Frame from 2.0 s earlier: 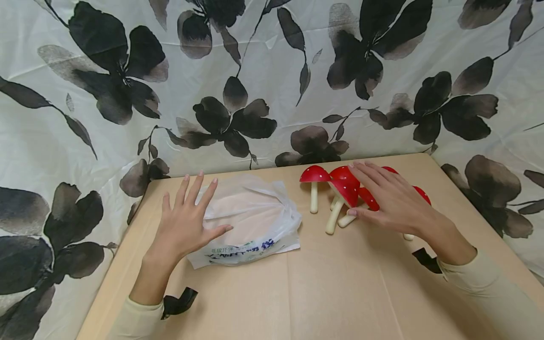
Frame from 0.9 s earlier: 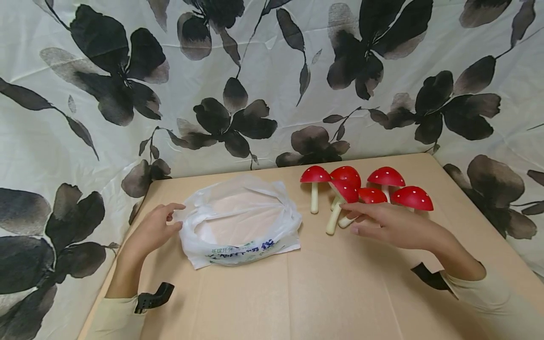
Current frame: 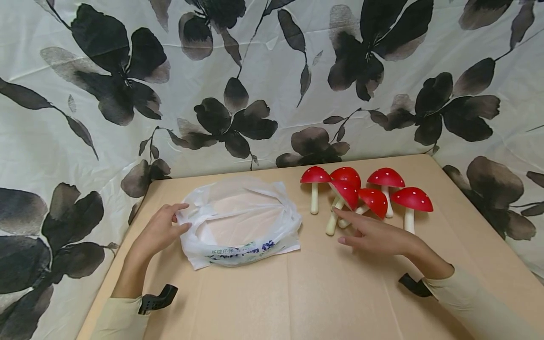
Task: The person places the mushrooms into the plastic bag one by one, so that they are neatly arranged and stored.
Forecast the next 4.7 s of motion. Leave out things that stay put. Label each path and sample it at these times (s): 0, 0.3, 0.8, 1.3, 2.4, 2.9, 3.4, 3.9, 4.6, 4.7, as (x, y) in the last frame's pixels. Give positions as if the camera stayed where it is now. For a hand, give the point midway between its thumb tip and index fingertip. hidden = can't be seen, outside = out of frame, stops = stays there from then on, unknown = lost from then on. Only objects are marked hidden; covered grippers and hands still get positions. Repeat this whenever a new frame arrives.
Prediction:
red-capped toy mushroom: (341, 201) (341, 201) (339, 204) (333, 201) (326, 186) (326, 183) (325, 179) (322, 175) (315, 174) (312, 173)
right hand: (335, 227) (334, 227) (336, 221) (337, 214) (329, 199) (326, 195) (323, 192) (321, 186) (315, 181) (311, 179)

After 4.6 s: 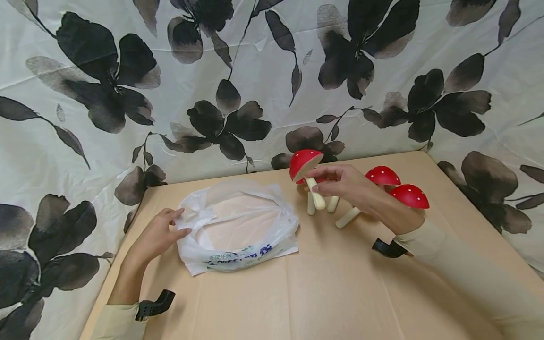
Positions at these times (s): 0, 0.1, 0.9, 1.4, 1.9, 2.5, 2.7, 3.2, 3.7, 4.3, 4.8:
red-capped toy mushroom: (309, 175) (306, 174) (277, 171) (256, 172) (234, 179) (215, 190) (213, 195) (209, 198) (206, 204) (208, 212) (209, 212)
right hand: (309, 182) (306, 180) (279, 176) (255, 176) (234, 183) (212, 197) (209, 203) (204, 209) (200, 216) (204, 224) (210, 215)

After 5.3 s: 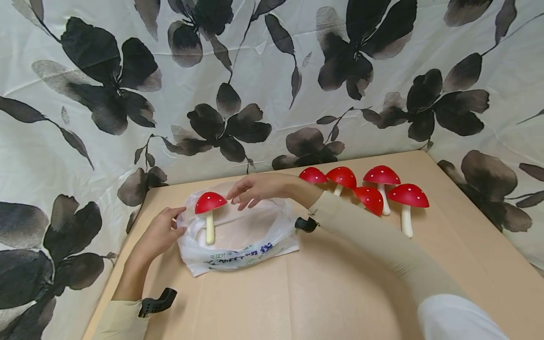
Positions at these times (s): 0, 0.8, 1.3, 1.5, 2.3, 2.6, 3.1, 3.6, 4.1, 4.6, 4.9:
red-capped toy mushroom: (312, 183) (312, 183) (312, 183) (312, 183) (311, 186) (309, 185) (308, 182) (305, 177) (299, 173) (289, 170) (281, 169)
right hand: (229, 202) (277, 192) (298, 192) (304, 194) (308, 200) (305, 200) (305, 192) (304, 186) (298, 181) (288, 179) (280, 180)

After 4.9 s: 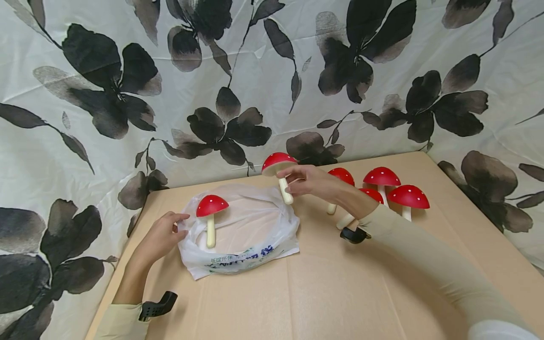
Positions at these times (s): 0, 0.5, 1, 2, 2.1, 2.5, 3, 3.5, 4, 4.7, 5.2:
red-capped toy mushroom: (281, 173) (265, 178) (252, 187) (241, 197) (240, 197) (238, 196) (238, 201) stops
right hand: (280, 183) (264, 190) (249, 200) (236, 209) (236, 210) (234, 209) (231, 213) (234, 219) (249, 215) (274, 202) (296, 199)

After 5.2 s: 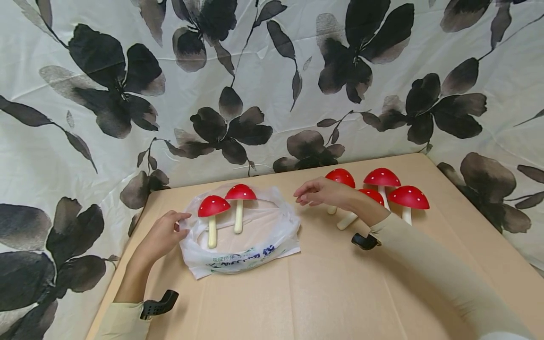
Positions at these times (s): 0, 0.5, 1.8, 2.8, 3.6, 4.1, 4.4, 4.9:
red-capped toy mushroom: (338, 186) (338, 186) (325, 186) (319, 177) (291, 169) (268, 182) (258, 195) (261, 203)
right hand: (297, 198) (310, 205) (316, 205) (313, 190) (288, 183) (266, 197) (256, 210) (258, 218)

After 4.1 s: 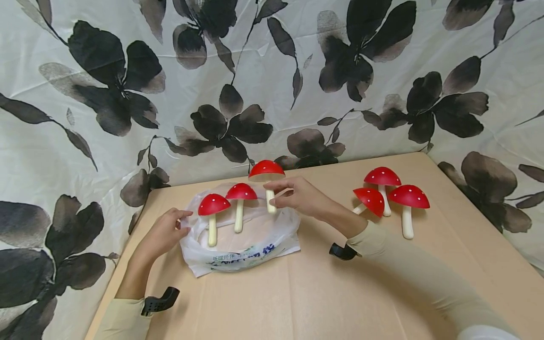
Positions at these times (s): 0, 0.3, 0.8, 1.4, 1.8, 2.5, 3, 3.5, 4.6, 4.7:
red-capped toy mushroom: (268, 180) (258, 193) (261, 201) (270, 194) (267, 192) (268, 202) stops
right hand: (265, 196) (256, 208) (258, 216) (263, 208) (258, 206) (268, 223) (271, 225) (280, 213) (331, 216) (333, 217)

